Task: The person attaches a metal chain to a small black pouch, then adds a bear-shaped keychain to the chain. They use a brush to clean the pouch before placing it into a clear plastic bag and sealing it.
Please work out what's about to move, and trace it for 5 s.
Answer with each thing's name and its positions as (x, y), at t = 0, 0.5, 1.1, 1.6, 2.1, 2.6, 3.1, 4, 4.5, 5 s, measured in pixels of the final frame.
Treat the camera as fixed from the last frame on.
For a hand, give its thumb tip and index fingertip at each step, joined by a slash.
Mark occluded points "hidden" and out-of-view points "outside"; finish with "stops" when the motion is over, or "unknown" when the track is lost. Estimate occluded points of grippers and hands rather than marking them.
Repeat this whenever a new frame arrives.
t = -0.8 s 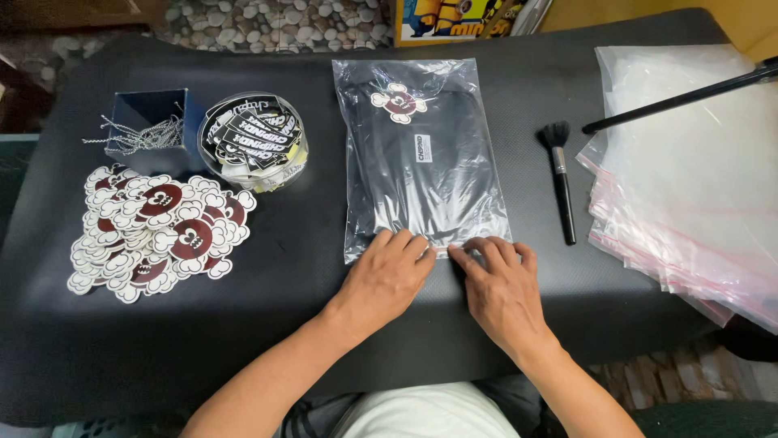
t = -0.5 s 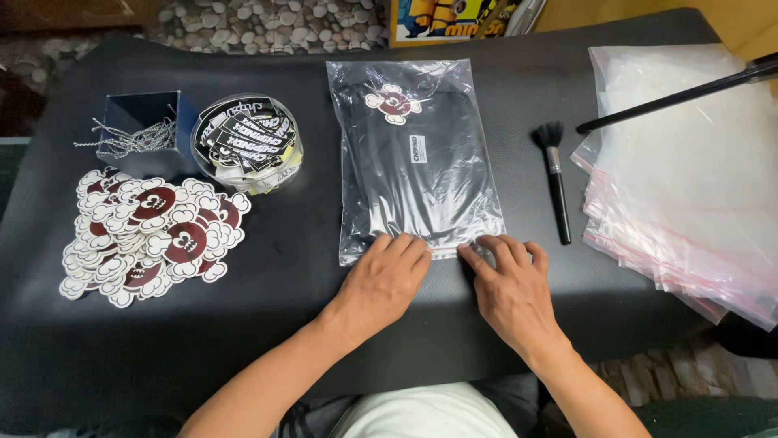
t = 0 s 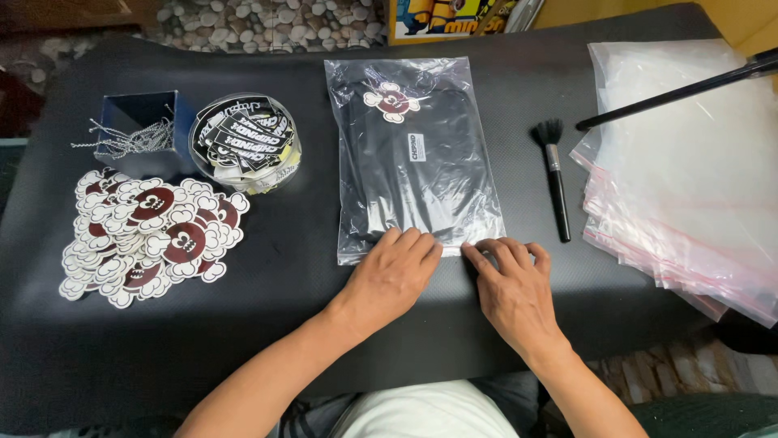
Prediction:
left hand: (428, 259)/(433, 251) (438, 262)/(440, 259) (438, 264)/(441, 263) (437, 266)/(441, 258) (389, 274)/(396, 256) (383, 270)/(388, 252) (360, 270)/(365, 254) (363, 274)/(362, 254) (363, 274)/(361, 256) (362, 274)/(361, 261)
right hand: (486, 270)/(465, 245) (485, 268)/(464, 246) (487, 269)/(469, 245) (486, 270)/(475, 248) (479, 270)/(475, 245) (429, 279)/(414, 252) (423, 276)/(404, 250) (423, 278)/(405, 252) (419, 276)/(403, 256) (416, 278)/(394, 253)

